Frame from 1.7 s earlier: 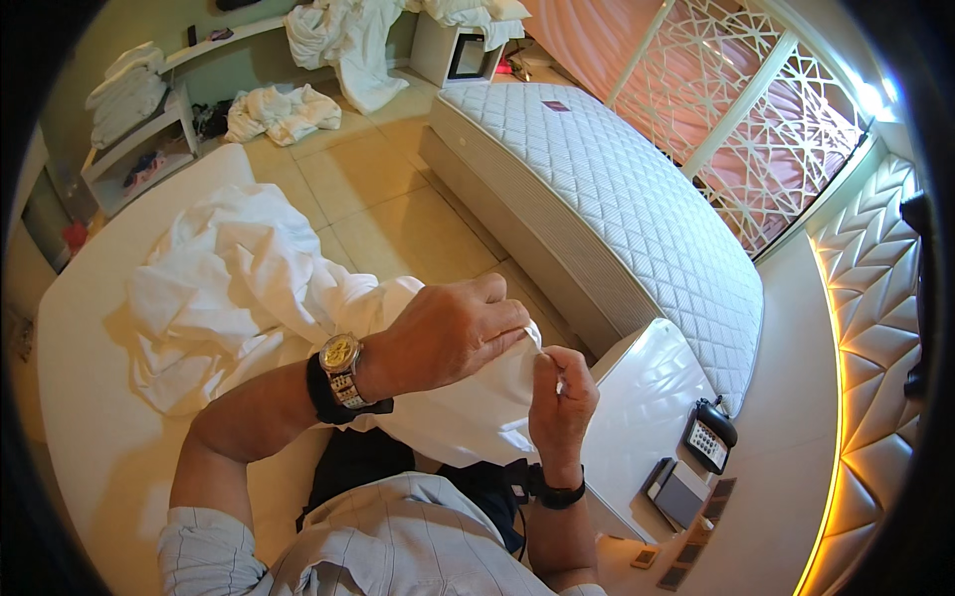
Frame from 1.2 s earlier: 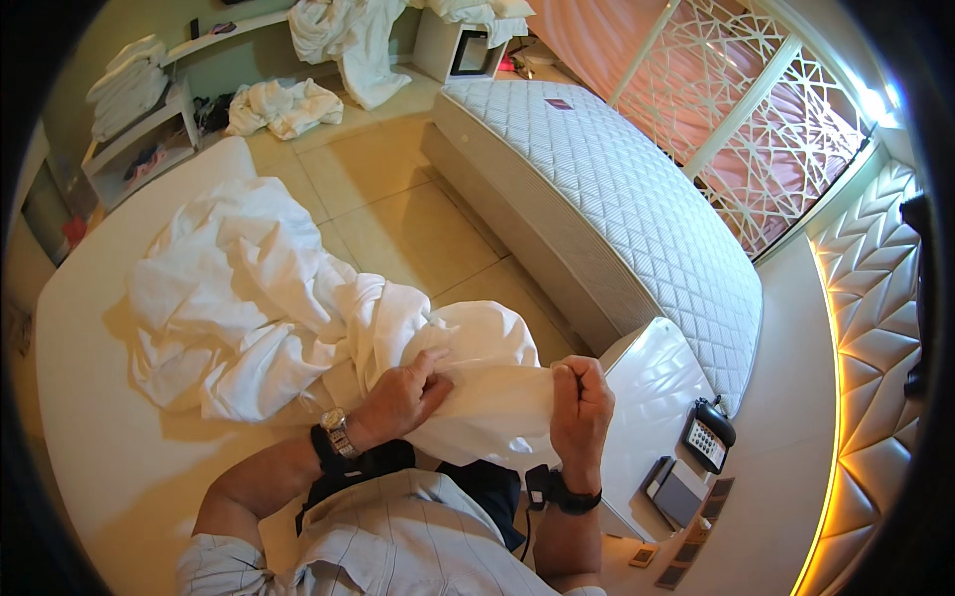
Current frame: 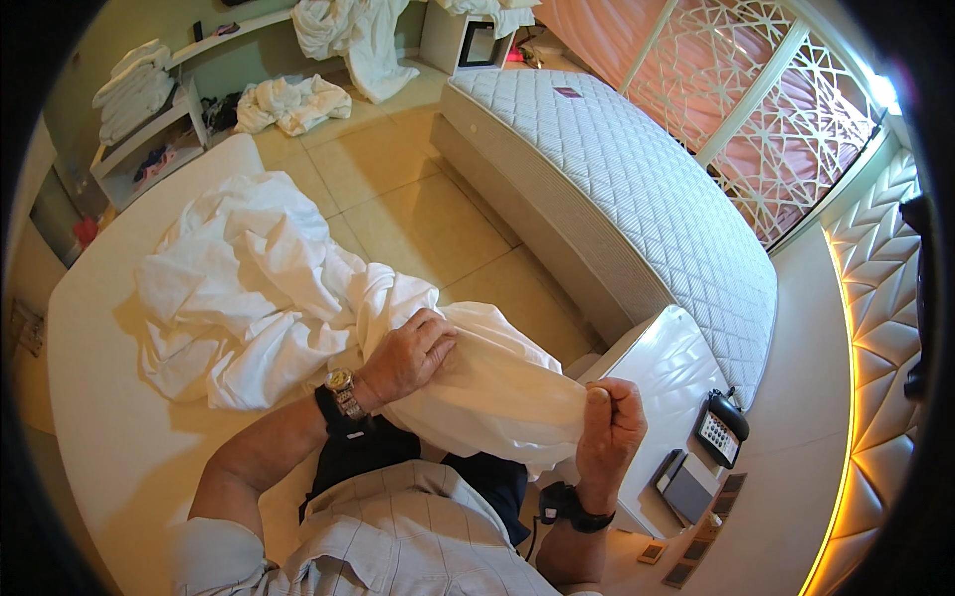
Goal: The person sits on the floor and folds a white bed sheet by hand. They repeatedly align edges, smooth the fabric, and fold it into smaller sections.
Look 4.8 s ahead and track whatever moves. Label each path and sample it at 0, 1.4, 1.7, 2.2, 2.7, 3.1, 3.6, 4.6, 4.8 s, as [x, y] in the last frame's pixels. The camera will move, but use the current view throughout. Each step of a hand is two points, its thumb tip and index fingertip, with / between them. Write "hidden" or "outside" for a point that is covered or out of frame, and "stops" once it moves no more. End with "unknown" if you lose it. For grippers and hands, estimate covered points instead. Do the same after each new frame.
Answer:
white bed sheet: [336, 305] [325, 303] [335, 302] [338, 292] [430, 321] [482, 306] [434, 339] [326, 296] [325, 298]
left hand: [448, 347]/[449, 332] [446, 340]/[446, 337] [466, 341]/[465, 334] [448, 341]/[445, 334] [532, 184]/[525, 200] [694, 163]/[695, 159] [538, 268]/[531, 275] [422, 384]/[426, 370] [425, 368]/[441, 350]
right hand: [595, 390]/[589, 393] [599, 395]/[596, 399] [597, 402]/[595, 401] [581, 407]/[580, 408] [602, 366]/[605, 361] [645, 356]/[643, 348] [632, 380]/[631, 378] [505, 434]/[508, 432] [507, 448]/[511, 447]

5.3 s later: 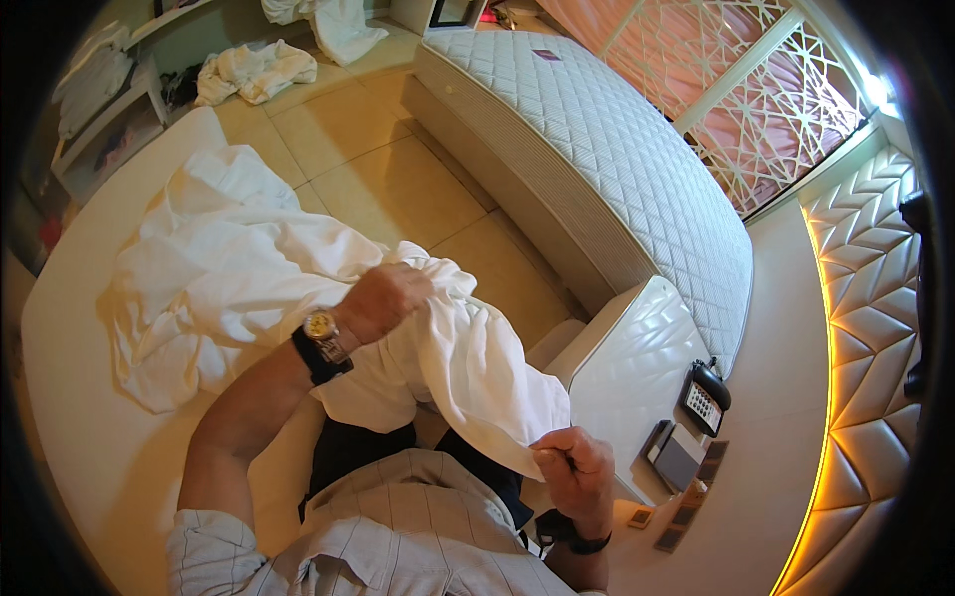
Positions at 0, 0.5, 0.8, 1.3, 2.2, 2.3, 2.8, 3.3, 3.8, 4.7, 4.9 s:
white bed sheet: [313, 283] [308, 300] [307, 293] [300, 292] [417, 320] [425, 315] [275, 276] [321, 298] [318, 287] [383, 310] [360, 320]
left hand: [422, 300]/[425, 295] [291, 360]/[290, 359] [319, 378]/[316, 377] [418, 346]/[436, 330] [635, 157]/[646, 163] [597, 189]/[600, 189] [562, 312]/[550, 296] [424, 464]/[420, 447] [386, 344]/[391, 335] [289, 191]/[290, 171] [362, 295]/[365, 269]
right hand: [534, 449]/[536, 449] [527, 426]/[529, 426] [525, 445]/[527, 446] [522, 459]/[527, 458] [620, 385]/[613, 388] [626, 383]/[619, 386] [567, 332]/[582, 321] [489, 466]/[485, 454] [471, 482]/[477, 472] [438, 511]/[432, 497] [442, 488]/[431, 464]

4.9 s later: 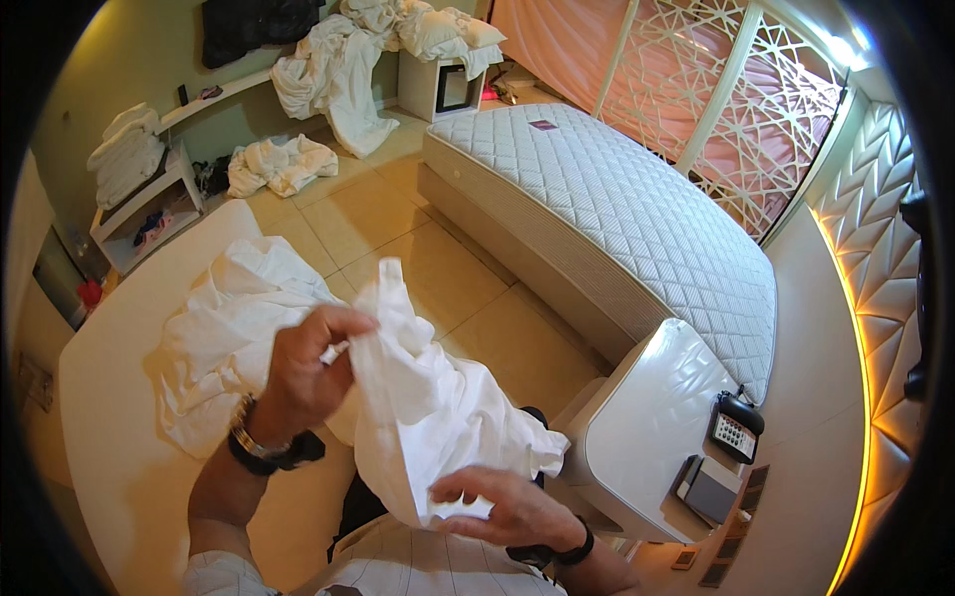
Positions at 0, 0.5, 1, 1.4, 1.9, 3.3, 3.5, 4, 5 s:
white bed sheet: [366, 365] [336, 364] [355, 373] [340, 355] [340, 346] [414, 263] [418, 232] [388, 341] [316, 343]
left hand: [367, 347]/[367, 326] [503, 505]/[506, 498] [485, 402]/[498, 381] [471, 397]/[486, 391] [453, 377]/[465, 367] [373, 116]/[381, 118] [374, 91]/[386, 93] [411, 295]/[415, 296] [479, 407]/[474, 405]
right hand: [446, 516]/[437, 496] [516, 452]/[517, 451] [584, 468]/[580, 470] [572, 488]/[572, 491] [596, 482]/[592, 480] [636, 277]/[627, 287] [696, 236]/[684, 238] [720, 337]/[710, 337] [515, 475]/[517, 469]

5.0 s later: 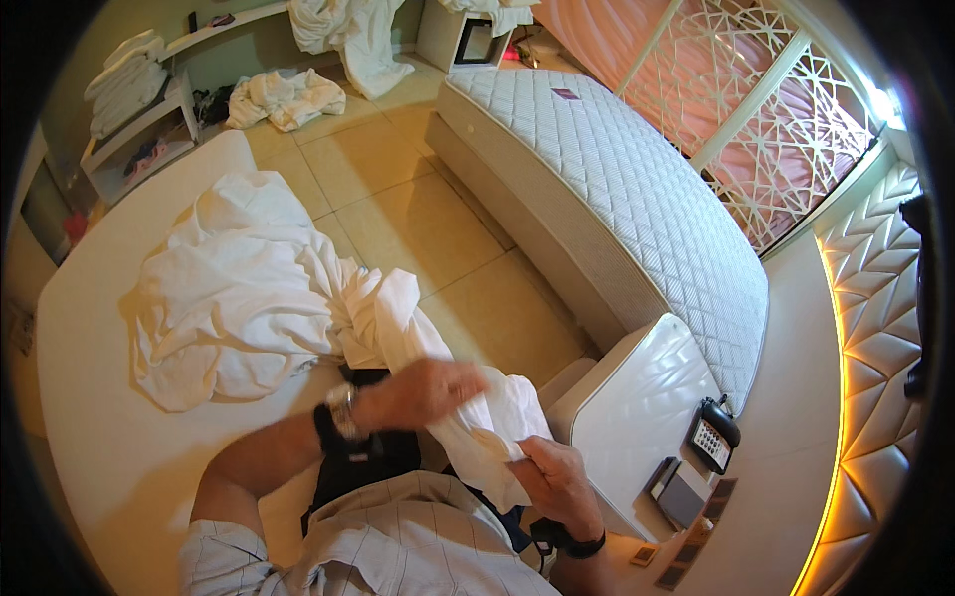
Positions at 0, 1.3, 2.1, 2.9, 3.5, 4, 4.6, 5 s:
white bed sheet: [306, 298] [372, 278] [318, 305] [344, 342] [360, 351] [360, 338] stops
left hand: [477, 385]/[470, 381] [334, 173]/[335, 173] [365, 337]/[374, 328] [403, 412]/[411, 391] [465, 425]/[467, 416] [476, 377]/[473, 370] [447, 435]/[451, 421] [439, 418]/[443, 410]
right hand: [507, 462]/[509, 455] [601, 451]/[593, 443] [543, 501]/[548, 497] [560, 517]/[578, 506] [546, 534]/[564, 518] [554, 515]/[569, 500] [585, 492]/[590, 486] [585, 493]/[590, 488]

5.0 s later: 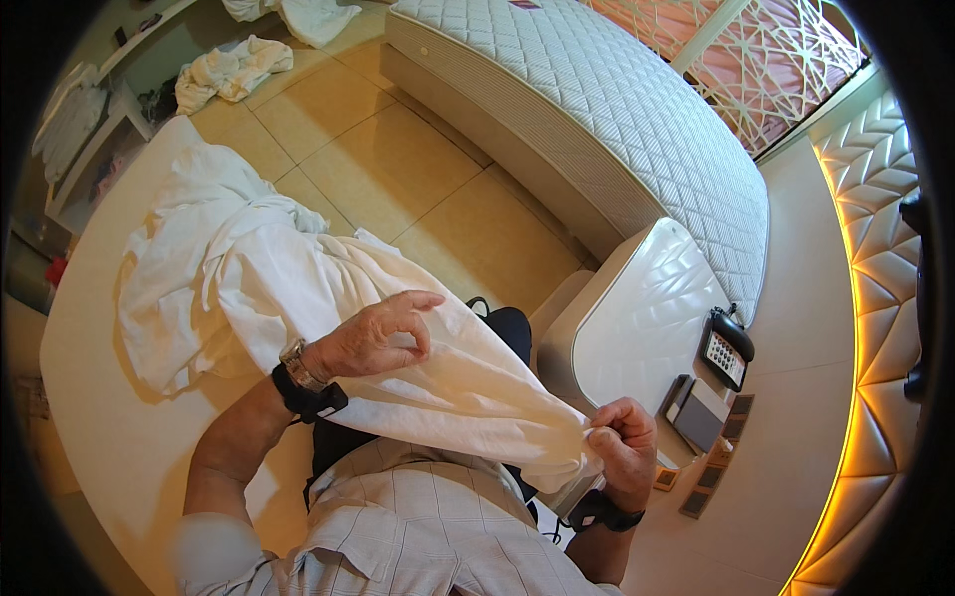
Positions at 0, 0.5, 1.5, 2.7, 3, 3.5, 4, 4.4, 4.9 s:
white bed sheet: [321, 291] [315, 293] [313, 290] [276, 278] [273, 280] stops
left hand: [420, 362]/[422, 353] [422, 377]/[425, 361] [421, 347]/[421, 335] [396, 302]/[400, 294] [397, 307]/[401, 298] [395, 310]/[397, 300] [395, 311]/[397, 301] [397, 310]/[399, 299] [388, 302]/[393, 294]
right hand: [592, 432]/[597, 424] [590, 433]/[596, 425] [595, 428]/[600, 422] [454, 384]/[457, 368] [419, 363]/[423, 350] [428, 363]/[433, 356] [417, 353]/[420, 349] [407, 350]/[409, 347] [415, 358]/[425, 342]

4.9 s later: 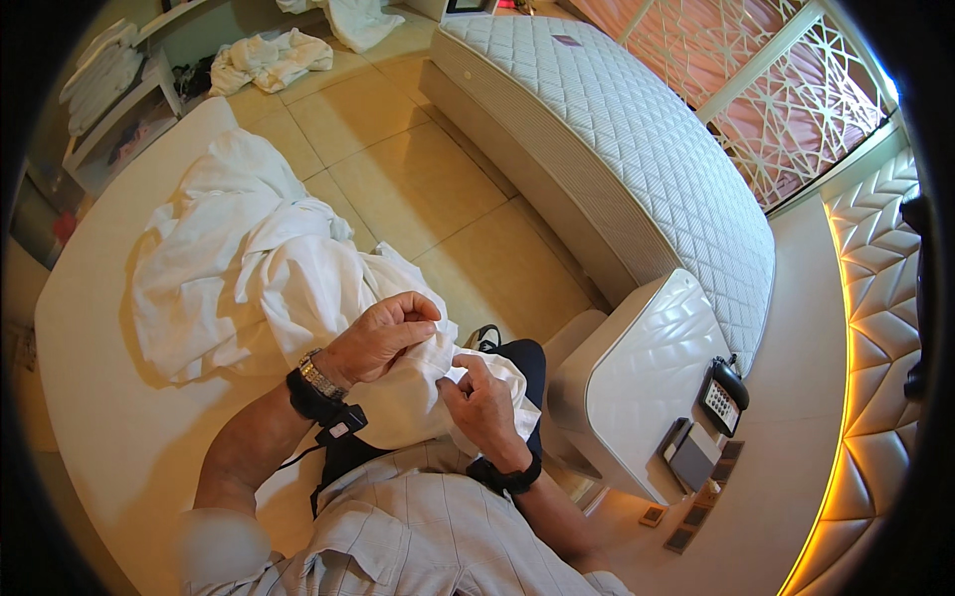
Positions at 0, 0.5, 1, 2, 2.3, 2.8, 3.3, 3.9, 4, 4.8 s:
white bed sheet: [306, 283] [308, 289] [306, 289] [307, 286] [315, 294] [315, 292] [334, 299] [319, 276] [364, 321] [380, 285]
left hand: [429, 326]/[434, 318] [422, 321]/[426, 314] [426, 334]/[431, 324] [442, 379]/[445, 363] [438, 397]/[435, 390] [515, 404]/[516, 397] [466, 383]/[471, 378] [437, 281]/[437, 280] [448, 229]/[454, 226] [431, 183]/[433, 172]
right hand: [443, 381]/[454, 366] [440, 375]/[450, 368] [437, 376]/[446, 373] [473, 401]/[478, 405] [472, 418]/[477, 418] [534, 443]/[539, 443] [535, 422]/[538, 422] [584, 396]/[587, 394] [588, 384]/[590, 383] [633, 344]/[636, 336]

